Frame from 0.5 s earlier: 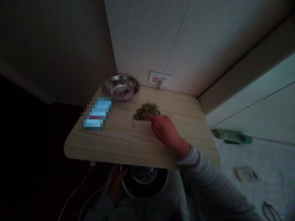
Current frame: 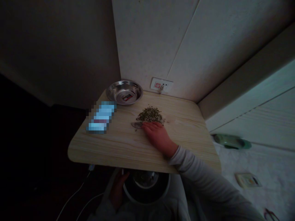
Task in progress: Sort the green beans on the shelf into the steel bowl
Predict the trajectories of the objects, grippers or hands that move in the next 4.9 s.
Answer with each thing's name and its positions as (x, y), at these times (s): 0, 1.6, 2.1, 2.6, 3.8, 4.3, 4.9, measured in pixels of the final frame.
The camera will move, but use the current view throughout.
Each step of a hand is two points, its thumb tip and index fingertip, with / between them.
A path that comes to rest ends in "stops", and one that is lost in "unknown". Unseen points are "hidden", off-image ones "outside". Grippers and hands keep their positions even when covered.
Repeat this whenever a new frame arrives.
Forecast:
clear plastic protractor: (139, 125) (128, 119) (127, 121) (127, 129) (138, 146) (163, 144) (158, 149)
small cluster of green beans: hidden (145, 135) (145, 135) (145, 135) (147, 143) (149, 138) (149, 138)
right hand: (146, 132)/(140, 128) (136, 116)/(129, 114) (134, 118)/(129, 117) (133, 124)/(127, 124) (143, 137)/(137, 140) (171, 145)/(168, 141) (168, 151)/(163, 145)

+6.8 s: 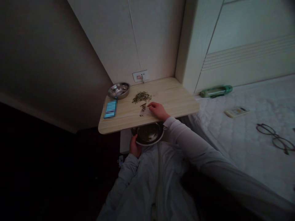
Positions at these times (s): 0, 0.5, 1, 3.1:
steel bowl with green beans: (147, 133) (148, 136) (152, 150) hidden
clear plastic protractor: (146, 110) (150, 112) (165, 127) (176, 111)
left hand: (137, 135)/(138, 132) (138, 137)/(140, 136) (136, 143)/(137, 146) unknown
right hand: (150, 108)/(147, 107) (156, 112)/(154, 110) (171, 127)/(171, 130) (178, 108)/(176, 110)

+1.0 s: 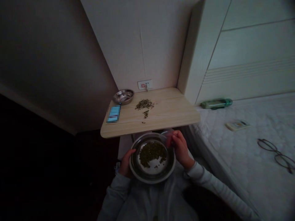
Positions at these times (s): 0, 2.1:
clear plastic protractor: (167, 135) (178, 120)
right hand: (172, 136)/(173, 138) (180, 117)/(178, 119)

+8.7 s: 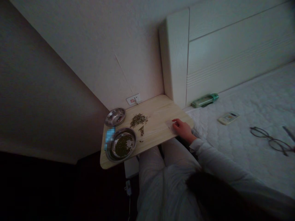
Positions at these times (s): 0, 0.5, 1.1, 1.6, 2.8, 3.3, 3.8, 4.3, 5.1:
steel bowl with green beans: (121, 144) (121, 144) (121, 145) (122, 150) (148, 164) (147, 159) (148, 160) stops
clear plastic protractor: (170, 125) (170, 125) (171, 124) (171, 125) (144, 129) (143, 134) (143, 140) (142, 141) (144, 138)
right hand: (174, 124)/(173, 122) (174, 124)/(173, 122) (175, 124)/(173, 121) (174, 124)/(172, 121) (147, 125)/(146, 125) (146, 132)/(144, 131) (146, 136)/(143, 134) (145, 138)/(143, 136) (148, 135)/(146, 134)

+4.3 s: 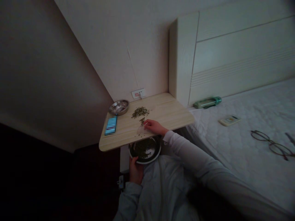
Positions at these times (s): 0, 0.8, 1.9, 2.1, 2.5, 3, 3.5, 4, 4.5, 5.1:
clear plastic protractor: (142, 130) (144, 127) (146, 133) (146, 131) (145, 132) (145, 131) (138, 131) (136, 135) (146, 133) (142, 133)
left hand: (138, 156)/(136, 150) (138, 157)/(135, 149) (143, 167)/(137, 164) (143, 169)/(136, 166) (142, 166)/(136, 163) (141, 159)/(140, 159) (138, 159)/(138, 160) (141, 166)/(138, 168) (141, 167)/(139, 167) (139, 162)/(138, 164)
right hand: (145, 127)/(143, 125) (148, 124)/(146, 123) (152, 133)/(150, 130) (151, 131)/(149, 128) (151, 131)/(148, 128) (150, 130)/(148, 128) (143, 130)/(141, 128) (140, 133)/(139, 133) (154, 131)/(149, 131) (147, 134)/(145, 136)

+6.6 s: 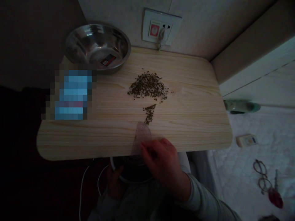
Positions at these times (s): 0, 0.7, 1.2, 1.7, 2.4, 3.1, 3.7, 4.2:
steel bowl with green beans: (134, 167) (136, 166) (138, 165) stops
clear plastic protractor: (142, 138) (148, 140) (152, 139) (157, 138) (161, 138) (171, 123) (179, 97) (174, 104)
right hand: (143, 147)/(142, 150) (151, 150)/(148, 152) (157, 148)/(154, 150) (164, 144)/(161, 145) (168, 143)/(165, 145) (180, 125)/(178, 126) (189, 98)/(188, 95) (186, 106)/(181, 100)

